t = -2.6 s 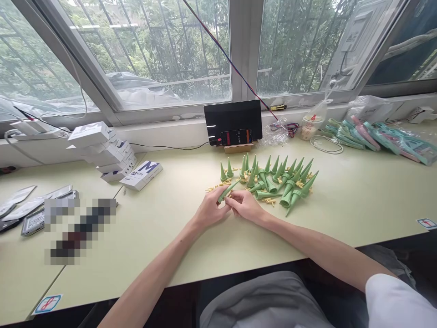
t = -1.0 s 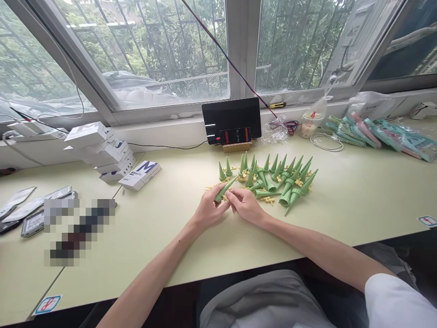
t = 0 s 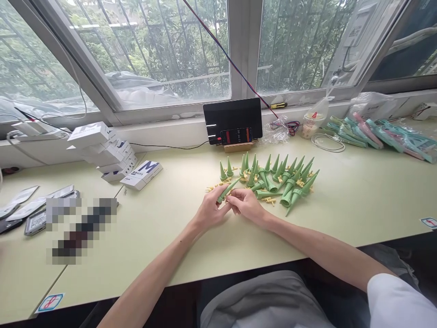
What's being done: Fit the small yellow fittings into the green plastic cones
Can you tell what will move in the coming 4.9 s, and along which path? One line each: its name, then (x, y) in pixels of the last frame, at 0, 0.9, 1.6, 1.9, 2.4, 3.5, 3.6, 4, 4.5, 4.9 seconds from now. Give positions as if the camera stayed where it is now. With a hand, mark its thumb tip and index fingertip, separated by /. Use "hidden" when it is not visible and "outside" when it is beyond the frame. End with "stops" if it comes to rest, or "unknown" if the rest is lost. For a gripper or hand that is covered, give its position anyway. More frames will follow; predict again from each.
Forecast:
green plastic cone: (225, 193) (224, 188) (213, 183) (218, 190) (221, 194) (220, 197) stops
left hand: (231, 201)/(233, 190) (230, 193)/(234, 189) (218, 183)/(218, 183) (220, 190)/(221, 185) (223, 196)/(223, 192) (223, 191)/(222, 194) (222, 189)/(221, 193) (219, 185)/(217, 197) stops
right hand: (226, 196)/(230, 206) (223, 199)/(222, 203) (226, 193)/(226, 201) (226, 195)/(227, 204) (225, 200)/(228, 210) (228, 196)/(226, 199) (231, 195)/(227, 194) (236, 193)/(231, 186) (233, 197)/(229, 191) (232, 199)/(226, 190)

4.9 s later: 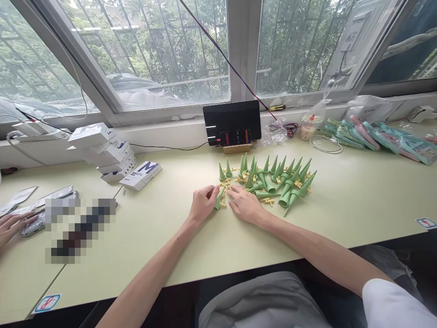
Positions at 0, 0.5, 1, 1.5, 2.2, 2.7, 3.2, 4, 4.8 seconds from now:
green plastic cone: (219, 200) (219, 199) (220, 200) (222, 195) (217, 191) (216, 189) stops
left hand: (219, 187)/(217, 199) (219, 187)/(217, 199) (223, 193)/(221, 195) (222, 198)/(224, 195) (220, 189)/(219, 185) (219, 188)/(217, 184) stops

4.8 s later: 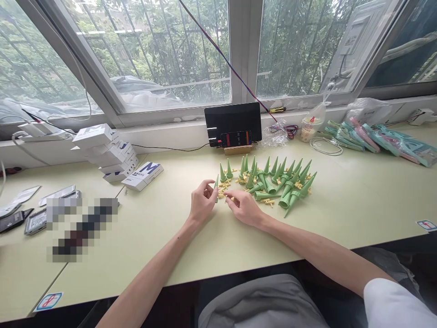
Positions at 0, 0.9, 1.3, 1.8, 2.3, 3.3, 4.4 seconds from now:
left hand: (219, 188)/(216, 185) (220, 187)/(217, 184) (220, 188)/(218, 184) (221, 189)/(219, 184) (222, 189)/(218, 182) (227, 192)/(227, 188) (227, 194)/(227, 197)
right hand: (228, 200)/(222, 196) (228, 196)/(222, 197) (229, 194)/(223, 196) (227, 193)/(224, 199) (228, 193)/(225, 196) (228, 193)/(226, 195) (231, 190)/(229, 194)

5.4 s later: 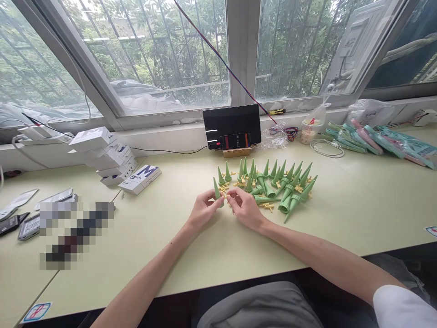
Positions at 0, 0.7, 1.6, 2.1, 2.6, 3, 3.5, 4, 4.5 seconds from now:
right hand: (227, 196)/(226, 198) (227, 195)/(229, 203) (228, 194)/(229, 203) (227, 197)/(228, 200) (228, 195)/(232, 205) (227, 197)/(227, 199) (227, 196)/(231, 205) (226, 197)/(225, 200) (227, 197)/(228, 203)

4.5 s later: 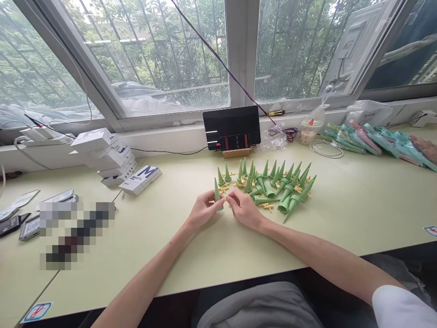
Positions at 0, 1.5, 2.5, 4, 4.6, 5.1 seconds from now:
green plastic cone: (217, 193) (216, 194) (217, 195) (216, 202) stops
left hand: (226, 200)/(227, 199) (224, 198)/(224, 202) (225, 198)/(224, 202) (222, 192)/(221, 204) stops
right hand: (227, 197)/(228, 203) (226, 200)/(227, 206) (224, 202)/(223, 206) (221, 205)/(223, 212) stops

